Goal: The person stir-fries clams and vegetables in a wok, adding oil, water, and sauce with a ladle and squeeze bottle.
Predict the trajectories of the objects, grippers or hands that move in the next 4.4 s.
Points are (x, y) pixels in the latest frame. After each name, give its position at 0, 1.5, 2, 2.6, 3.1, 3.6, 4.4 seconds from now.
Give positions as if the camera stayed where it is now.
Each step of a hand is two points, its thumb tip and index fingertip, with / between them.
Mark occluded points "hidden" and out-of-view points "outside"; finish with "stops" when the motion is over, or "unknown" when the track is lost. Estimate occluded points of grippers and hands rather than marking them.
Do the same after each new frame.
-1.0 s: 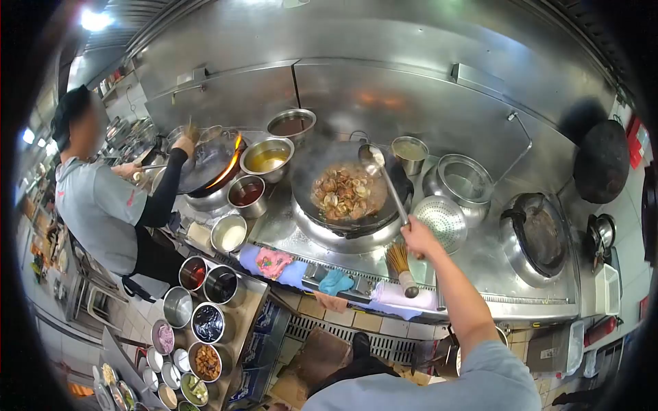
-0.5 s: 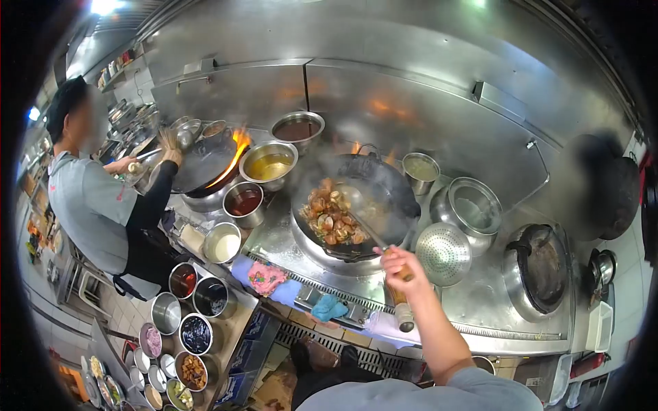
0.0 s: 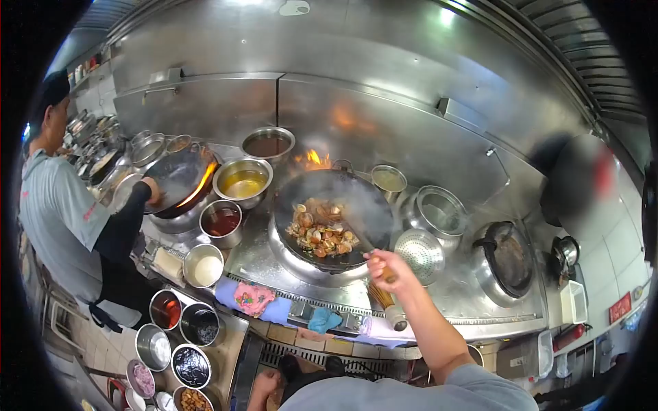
long-handled metal ladle: (358, 235) (362, 264) (351, 249) (400, 257) (352, 253) (365, 249) (330, 244)
teal blue cloth: (324, 320) (269, 369) (281, 351) (284, 328) (321, 271) (316, 271) (252, 382)
left hand: (279, 373)/(278, 375) (277, 365)/(275, 362) (288, 349)/(288, 345) (290, 321)/(294, 322) (326, 256)/(328, 264) (318, 255)/(321, 267) (261, 390)/(255, 388)
right hand: (372, 254)/(368, 258) (404, 309)/(399, 287) (380, 293)/(378, 273) (454, 287)/(445, 272) (379, 301)/(380, 285) (398, 290)/(398, 276) (349, 260)/(336, 260)

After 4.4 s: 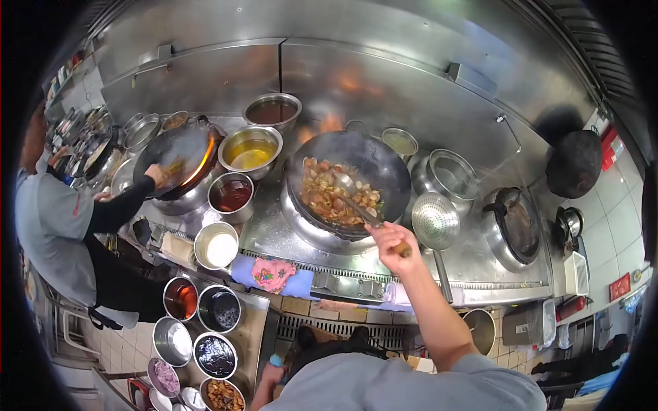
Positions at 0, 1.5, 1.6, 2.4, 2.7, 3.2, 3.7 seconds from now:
long-handled metal ladle: (362, 212) (420, 220) (421, 223) (410, 235) (433, 207) (414, 143) (465, 194)
teal blue cloth: (277, 362) (322, 312) (320, 311) (344, 238) (350, 241) (318, 324) hidden
left hand: (287, 369)/(281, 368) (327, 308)/(328, 307) (325, 306)/(325, 305) (342, 219)/(347, 229) (353, 228)/(353, 230) (320, 316)/(322, 317) (310, 349)/(307, 349)
right hand: (382, 227)/(369, 228) (470, 260)/(464, 243) (467, 267)/(461, 249) (443, 293)/(442, 276) (445, 253)/(448, 233) (414, 148)/(414, 148) (455, 204)/(455, 204)

